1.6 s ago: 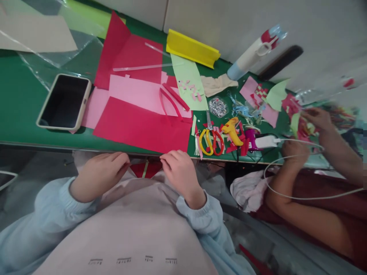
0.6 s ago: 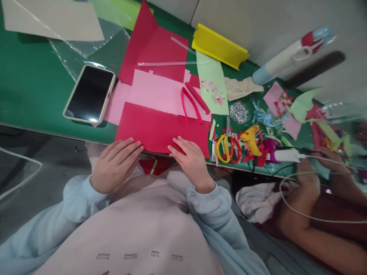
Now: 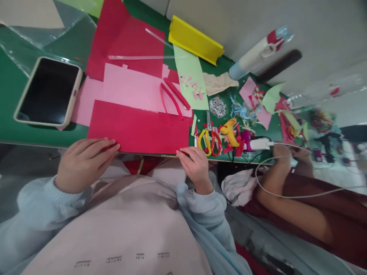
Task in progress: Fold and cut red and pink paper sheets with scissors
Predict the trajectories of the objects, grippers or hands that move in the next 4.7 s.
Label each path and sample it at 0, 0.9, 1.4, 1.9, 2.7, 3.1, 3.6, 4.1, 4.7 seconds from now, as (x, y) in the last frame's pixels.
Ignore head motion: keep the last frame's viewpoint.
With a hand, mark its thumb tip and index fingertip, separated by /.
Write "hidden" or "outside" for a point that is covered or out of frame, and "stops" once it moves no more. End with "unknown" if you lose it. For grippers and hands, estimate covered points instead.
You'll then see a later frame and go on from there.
long red paper sheet: (139, 130) (134, 127) (133, 127) (139, 122) (139, 119) (139, 118) (137, 121) stops
left hand: (113, 154)/(120, 147) (144, 158)/(150, 150) (148, 154)/(150, 151) (157, 147)/(154, 145) (157, 140)/(152, 143) (157, 140)/(152, 143) (167, 157)/(171, 152) (169, 155)/(173, 149) (170, 153)/(171, 148)
right hand: (179, 154)/(176, 152) (177, 157)/(174, 156) (176, 158)/(173, 157) (180, 148)/(179, 149) (176, 145)/(180, 149) (176, 144)/(179, 147) (176, 144)/(180, 148) (182, 129)/(185, 132) (166, 98)/(175, 99)

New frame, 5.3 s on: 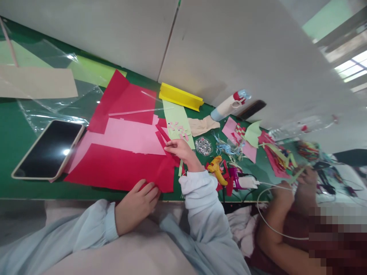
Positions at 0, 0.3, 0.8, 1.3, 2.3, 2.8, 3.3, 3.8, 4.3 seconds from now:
folded red paper strip: (166, 145) (169, 147) (166, 145) (170, 148) (148, 170) (153, 178) (158, 182) stops
right hand: (163, 149)/(163, 147) (170, 147)/(170, 147) (169, 142)/(168, 140) (179, 151)/(180, 151) (155, 171)/(157, 170) (167, 180)/(164, 177) (173, 186)/(171, 179) (176, 188)/(174, 188) (171, 189)/(171, 193)

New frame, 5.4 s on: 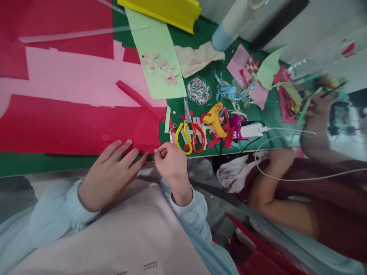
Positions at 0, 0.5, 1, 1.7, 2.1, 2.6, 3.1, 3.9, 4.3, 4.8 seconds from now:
folded red paper strip: (133, 141) (127, 143) (127, 140) (119, 137) stops
left hand: (135, 165)/(145, 154) (119, 148)/(116, 150) (121, 146)/(114, 152) (121, 146)/(117, 155) (123, 154)/(126, 146) (142, 174)/(149, 157) (138, 171)/(142, 152) (143, 171)/(144, 153) (143, 171)/(143, 153) (138, 173)/(143, 155)
right hand: (156, 151)/(158, 153) (157, 151)/(158, 155) (156, 150)/(157, 154) (145, 145)/(154, 152) (145, 145)/(155, 151) (146, 146)/(155, 151) (146, 145)/(154, 152) (156, 148)/(159, 154) stops

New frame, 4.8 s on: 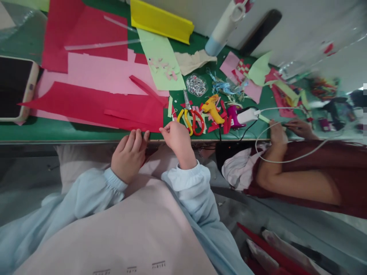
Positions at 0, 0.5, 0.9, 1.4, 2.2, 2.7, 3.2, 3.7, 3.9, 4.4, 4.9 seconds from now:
long red paper sheet: (100, 109) (110, 112) (111, 111) (107, 110) (98, 107) (103, 105) stops
left hand: (145, 150)/(149, 131) (141, 149)/(146, 132) (139, 149)/(147, 133) (140, 147)/(148, 132) (141, 149)/(149, 132) (141, 146)/(153, 129) (141, 143)/(153, 131) (141, 143)/(151, 132) (139, 142)/(148, 130) (130, 145)/(140, 128) (127, 147)/(137, 130)
right hand: (161, 128)/(164, 133) (160, 128)/(162, 130) (160, 129)/(161, 131) (160, 128)/(163, 132) (169, 128)/(164, 130) (159, 143)/(154, 133) (159, 144)/(155, 133) (161, 147)/(159, 133) (161, 148)/(159, 133) (162, 146)/(160, 132) (141, 143)/(135, 131)

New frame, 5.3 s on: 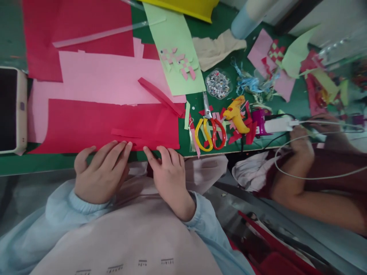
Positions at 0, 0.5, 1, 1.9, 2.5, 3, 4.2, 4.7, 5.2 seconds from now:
left hand: (126, 162)/(135, 143) (128, 167)/(133, 147) (127, 169)/(131, 151) (126, 171)/(129, 153) (116, 172)/(117, 153) (114, 170)/(120, 152) (61, 186)/(55, 171) (81, 176)/(61, 157) (84, 178)/(60, 161)
right hand: (156, 161)/(145, 148) (149, 161)/(142, 147) (148, 162)/(138, 147) (147, 162)/(137, 148) (147, 162)/(137, 148) (160, 153)/(154, 141) (75, 156)/(85, 157) (74, 152)/(87, 154) (72, 150)/(91, 151)

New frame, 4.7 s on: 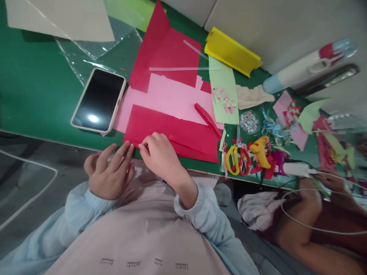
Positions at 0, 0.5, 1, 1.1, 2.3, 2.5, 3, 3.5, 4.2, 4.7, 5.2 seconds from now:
left hand: (131, 165)/(132, 145) (132, 167)/(133, 148) (132, 165)/(132, 144) (132, 164)/(132, 144) (131, 164)/(132, 145) (131, 164)/(132, 144) (131, 165)/(133, 146) (131, 165)/(137, 147) (140, 166)/(144, 146) (141, 167)/(148, 148) (145, 167)/(153, 150)
right hand: (139, 144)/(143, 148) (137, 141)/(145, 146) (138, 142)/(144, 145) (138, 142)/(145, 145) (137, 141)/(144, 146) (137, 141)/(144, 146) (143, 143)/(151, 150) (144, 145)/(152, 149) (158, 148)/(165, 153) stops

